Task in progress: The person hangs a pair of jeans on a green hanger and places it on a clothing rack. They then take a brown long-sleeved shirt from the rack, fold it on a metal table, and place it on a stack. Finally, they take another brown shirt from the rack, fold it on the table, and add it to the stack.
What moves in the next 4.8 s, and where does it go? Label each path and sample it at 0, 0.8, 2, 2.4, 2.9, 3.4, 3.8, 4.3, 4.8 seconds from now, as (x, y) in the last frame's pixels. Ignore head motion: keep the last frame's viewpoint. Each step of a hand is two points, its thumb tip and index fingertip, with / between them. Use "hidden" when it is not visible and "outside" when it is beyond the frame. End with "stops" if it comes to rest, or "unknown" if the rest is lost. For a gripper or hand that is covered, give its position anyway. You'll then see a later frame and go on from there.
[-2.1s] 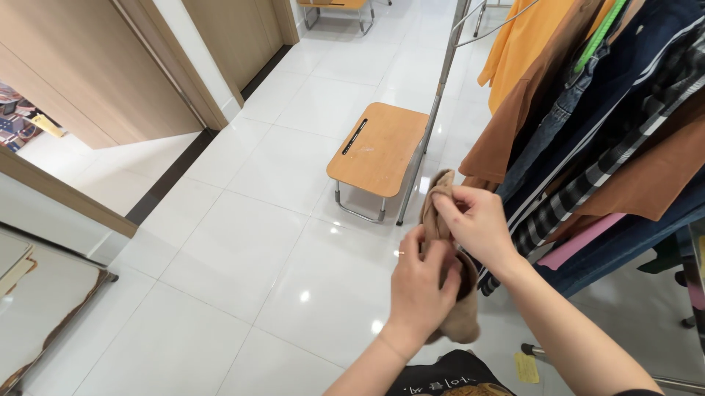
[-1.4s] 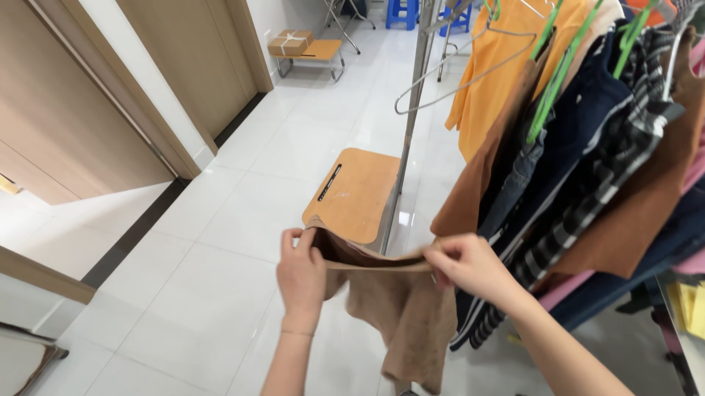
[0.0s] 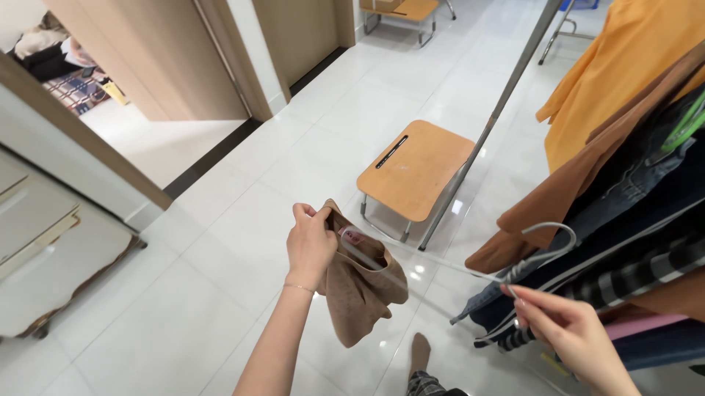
light brown patterned T-shirt: (358, 284) (325, 310) (366, 332) (345, 328) (378, 315) (422, 293) (508, 204) (613, 116) (600, 98)
silver wire hanger: (485, 295) (451, 294) (447, 270) (373, 274) (419, 284) (454, 249) (536, 140) (699, 4) (676, 35)
left hand: (318, 236)/(331, 217) (276, 260)/(286, 238) (362, 281)/(333, 294) (300, 289)/(287, 296) (348, 292)/(344, 286) (379, 238)/(364, 212) (500, 190)/(492, 169) (581, 130)/(591, 126) (584, 147)/(593, 162)
right hand: (522, 304)/(508, 287) (489, 289)/(476, 273) (456, 322)/(466, 296) (475, 283)/(477, 280) (464, 283)/(461, 282) (487, 276)/(484, 281) (538, 202)/(534, 171) (648, 77)/(683, 29) (585, 147)/(617, 130)

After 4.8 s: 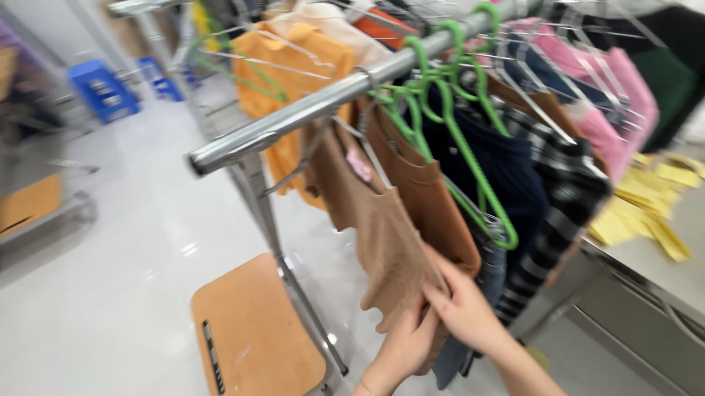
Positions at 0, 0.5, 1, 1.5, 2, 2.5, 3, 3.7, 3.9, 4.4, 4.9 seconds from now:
light brown patterned T-shirt: (380, 236) (434, 266) (455, 307) (455, 307) (455, 307) (455, 307) (455, 307) (455, 307) (455, 307) (455, 307) (482, 307)
silver wire hanger: (361, 148) (361, 148) (361, 148) (361, 148) (361, 148) (361, 148) (361, 148) (361, 148) (361, 148) (361, 148) (410, 156)
left hand: (437, 296)/(444, 286) outside outside outside outside outside outside outside/(524, 393) outside outside outside
right hand: (424, 281)/(416, 242) outside outside outside outside outside outside outside/(682, 331) (644, 348)/(608, 337) (431, 204)/(437, 171) (444, 214)/(446, 210)

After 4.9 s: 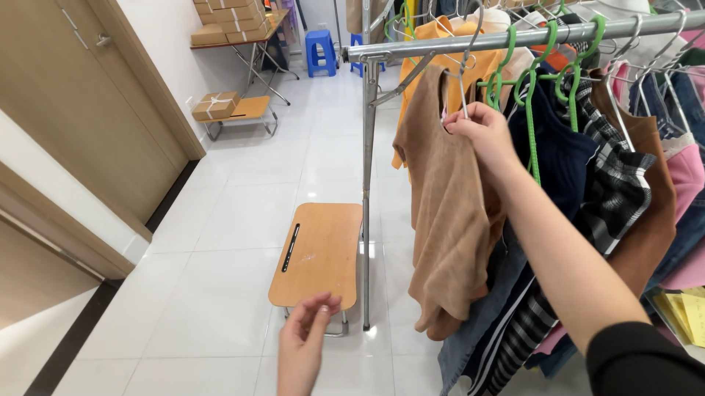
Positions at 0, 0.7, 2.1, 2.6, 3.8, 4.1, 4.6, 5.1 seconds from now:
light brown patterned T-shirt: (446, 204) (430, 287) (433, 258) (386, 290) (422, 307) (416, 299) (464, 339) outside
silver wire hanger: (460, 105) (437, 222) (447, 221) (473, 212) (452, 118) (457, 120) (435, 111) (435, 111)
left hand: (325, 310)/(332, 298) (478, 274)/(457, 290) (459, 246)/(423, 258) (398, 231)/(385, 243) (423, 246)/(405, 256) (431, 251)/(424, 265) (524, 314)/(495, 312) outside
right hand: (450, 129)/(452, 127) (436, 222)/(440, 245) (445, 193)/(440, 200) (450, 187)/(443, 201) (452, 84)/(440, 94) (458, 114)/(452, 128) (498, 358)/(509, 353) outside

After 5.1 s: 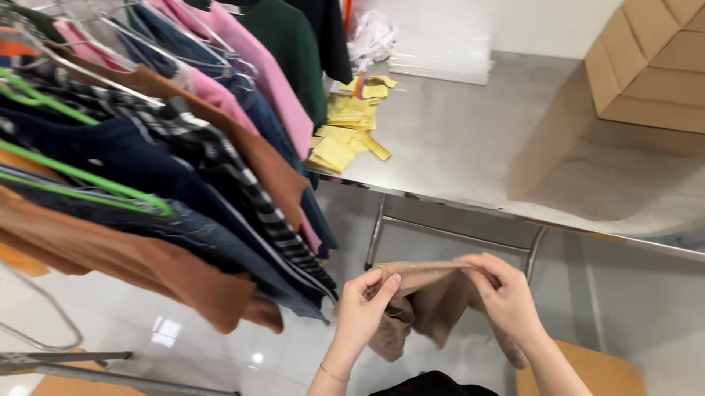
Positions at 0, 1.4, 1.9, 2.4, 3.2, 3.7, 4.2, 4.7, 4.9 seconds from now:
light brown patterned T-shirt: (435, 303) (550, 229) (534, 228) (548, 144) (509, 151) (503, 160) (516, 150) (507, 159) (502, 170)
left hand: (399, 278)/(370, 300) (429, 266)/(434, 264) (414, 188)/(405, 184) (409, 75)/(411, 74) (411, 111)/(395, 116) (369, 106)/(362, 114) (475, 91)/(471, 98) (433, 101)/(416, 100) (430, 105)/(419, 108)
right hand: (468, 271)/(456, 268) (619, 160)/(629, 156) (694, 264)/(688, 264) unknown

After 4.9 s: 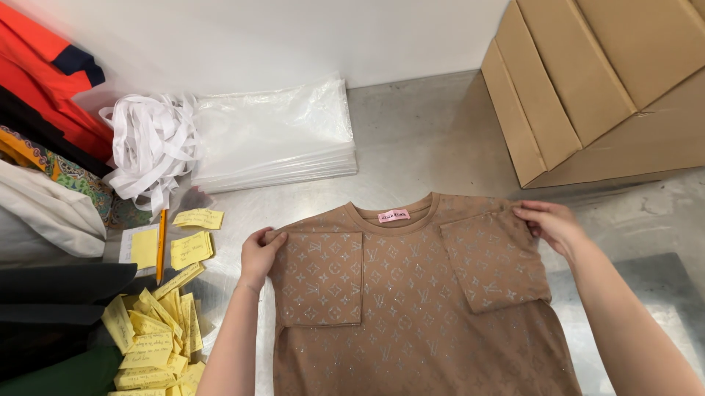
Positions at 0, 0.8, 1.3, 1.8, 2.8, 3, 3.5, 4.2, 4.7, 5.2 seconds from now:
light brown patterned T-shirt: (413, 306) (418, 345) (419, 348) (420, 361) (420, 385) (421, 395) (419, 384) outside outside outside
left hand: (284, 234)/(272, 229) (300, 292)/(292, 269) (275, 304)/(284, 294) (259, 310)/(271, 304) (272, 332)/(282, 325) (265, 368)/(279, 357) (285, 354)/(272, 334) (287, 386)/(279, 361) outside/(283, 392) (286, 389)/(279, 385)
right hand: (517, 213)/(520, 202) (518, 262)/(512, 229) (539, 254)/(536, 234) (538, 263)/(533, 258) (544, 298)/(536, 290) (552, 328)/(539, 319) (531, 318)/(519, 290) (527, 342)/(516, 315) (543, 371)/(543, 354) (552, 351)/(543, 338)

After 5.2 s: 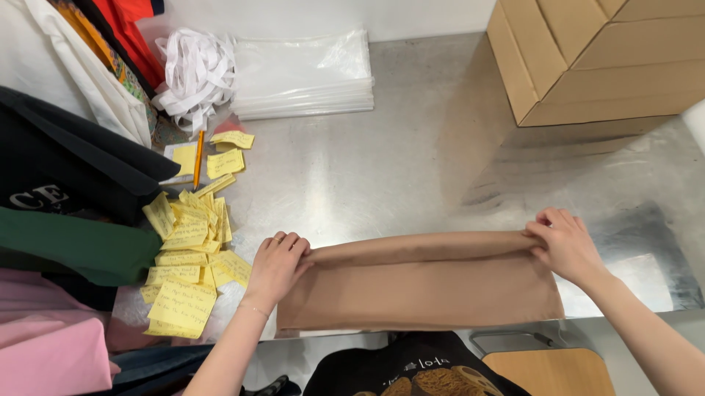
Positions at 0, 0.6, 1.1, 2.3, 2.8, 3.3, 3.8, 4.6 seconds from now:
light brown patterned T-shirt: (419, 283) (418, 273) (420, 271) (514, 251) (468, 209) (451, 85) (449, 33) (450, 20)
left hand: (308, 266)/(303, 259) (320, 278)/(311, 263) (320, 293)/(303, 267) (470, 287)/(468, 243) (413, 252)/(415, 215) (392, 162)/(383, 135) (346, 151)/(339, 134) (226, 279)/(222, 268)
right hand: (535, 251)/(528, 240) (520, 253)/(516, 235) (518, 287)/(518, 267) (491, 276)/(475, 277) (477, 208)/(491, 216) (457, 85)/(459, 96) (464, 37)/(458, 48) (376, 160)/(370, 152)

